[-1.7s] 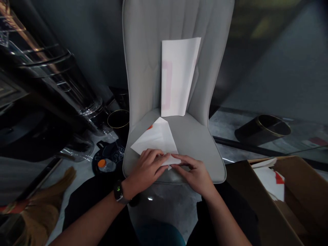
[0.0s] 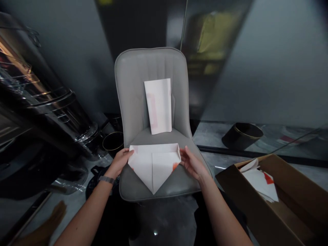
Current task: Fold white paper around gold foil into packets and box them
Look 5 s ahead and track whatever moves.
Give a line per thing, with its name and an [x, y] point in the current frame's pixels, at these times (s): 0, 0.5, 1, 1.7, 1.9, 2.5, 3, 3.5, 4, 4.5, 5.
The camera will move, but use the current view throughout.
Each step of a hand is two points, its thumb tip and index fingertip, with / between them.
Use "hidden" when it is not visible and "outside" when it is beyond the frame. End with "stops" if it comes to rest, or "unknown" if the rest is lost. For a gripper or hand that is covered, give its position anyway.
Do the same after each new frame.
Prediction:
folded white paper with orange and gold foil: [153, 165] [153, 169] [158, 176] [158, 173] [156, 174] [155, 172] [157, 167] [158, 167] [159, 171] [162, 175] [161, 179]
left hand: [136, 150]/[134, 151] [137, 154]/[131, 152] [135, 170]/[138, 168] [134, 168]/[137, 169] [134, 158]/[136, 161] [134, 167]/[140, 165] [137, 154]/[137, 153] [138, 156]/[137, 154] [138, 163]/[135, 163] [142, 167]/[144, 157] [141, 173]/[139, 161]
right hand: [184, 147]/[178, 151] [175, 158]/[178, 152] [180, 169]/[175, 164] [179, 168]/[176, 165] [177, 169]/[175, 162] [178, 170]/[170, 164] [176, 157]/[176, 156] [178, 161]/[176, 159] [180, 162]/[179, 160] stops

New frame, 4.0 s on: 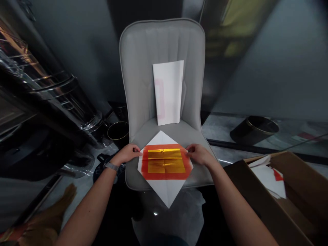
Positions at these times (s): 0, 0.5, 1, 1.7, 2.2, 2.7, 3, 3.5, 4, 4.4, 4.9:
folded white paper with orange and gold foil: [165, 163] [168, 166] [167, 170] [168, 172] [168, 175] [169, 160] [167, 157] [168, 155] [164, 156] [164, 158] [169, 162]
left hand: [143, 154]/[140, 154] [148, 157]/[150, 148] [146, 164]/[144, 151] [143, 163]/[140, 162] [140, 177]/[145, 172] [144, 159]/[143, 166] [145, 157]/[146, 153] [170, 168]/[168, 154] [168, 161]/[168, 149] [169, 163]/[167, 151] [151, 162]/[148, 154]
right hand: [187, 154]/[186, 152] [187, 153]/[184, 151] [187, 155]/[185, 151] [188, 156]/[189, 156] [199, 180]/[190, 174] [193, 171]/[192, 171] [191, 163]/[190, 161] [175, 170]/[175, 156] [164, 154]/[164, 142] [162, 152]/[163, 140] [189, 169]/[189, 160]

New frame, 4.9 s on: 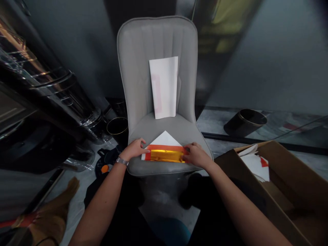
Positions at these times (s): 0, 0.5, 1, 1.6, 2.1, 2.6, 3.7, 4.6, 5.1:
folded white paper with orange and gold foil: [165, 150] [167, 156] [167, 158] [165, 161] [166, 162] [167, 142] [165, 154] [170, 150] [168, 153]
left hand: [149, 151]/[146, 144] [148, 167]/[147, 156] [148, 170]/[147, 159] [145, 169]/[146, 164] [150, 172]/[149, 164] [145, 142]/[154, 131] [154, 158]/[155, 150] [172, 164]/[176, 156] [164, 176]/[170, 165]
right hand: [183, 156]/[184, 148] [186, 161]/[186, 157] [186, 162]/[186, 157] [186, 162]/[190, 160] [189, 169]/[190, 161] [191, 141]/[181, 135] [168, 160]/[170, 143] [183, 148]/[184, 136] [170, 172]/[166, 171]

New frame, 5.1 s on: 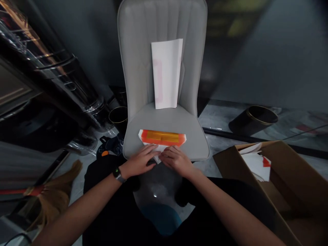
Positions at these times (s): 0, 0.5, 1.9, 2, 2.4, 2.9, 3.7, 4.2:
folded white paper with orange and gold foil: [161, 142] [158, 143] [176, 145] [177, 146] [209, 155] [262, 167] [244, 114] [243, 122]
left hand: [155, 163]/[162, 153] [154, 167]/[160, 157] [166, 137]/[167, 138] [169, 139]/[172, 139] [195, 141]/[196, 142] [254, 149]/[252, 152] [235, 110]/[227, 110] [236, 118]/[227, 119]
right hand: [161, 159]/[158, 159] [169, 149]/[169, 136] [179, 140]/[178, 135] [181, 144]/[180, 145] [232, 154]/[228, 153] [275, 163]/[268, 162] [281, 143]/[279, 147] unknown

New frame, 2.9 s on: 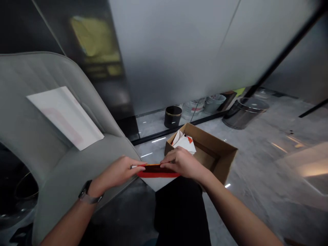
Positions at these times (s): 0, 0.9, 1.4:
folded white paper with orange and gold foil: [156, 175] [155, 127] [158, 133]
left hand: [144, 167]/[150, 166] [147, 128]/[145, 129] [151, 133]/[149, 134]
right hand: [161, 167]/[159, 168] [186, 133]/[187, 135] unknown

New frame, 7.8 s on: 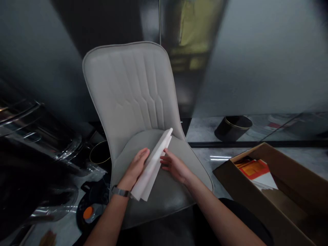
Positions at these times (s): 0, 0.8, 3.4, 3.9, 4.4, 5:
stack of folded white paper sheets: [153, 165] [155, 153] [156, 116] [152, 115] [151, 109] [151, 109]
white paper sheet with orange and gold foil: hidden hidden hidden hidden [150, 180] [163, 181]
right hand: [166, 149]/[161, 152] [166, 151]/[161, 149] [154, 124]/[157, 120] [150, 130]/[159, 126] [169, 159]/[169, 155] [179, 168]/[178, 154]

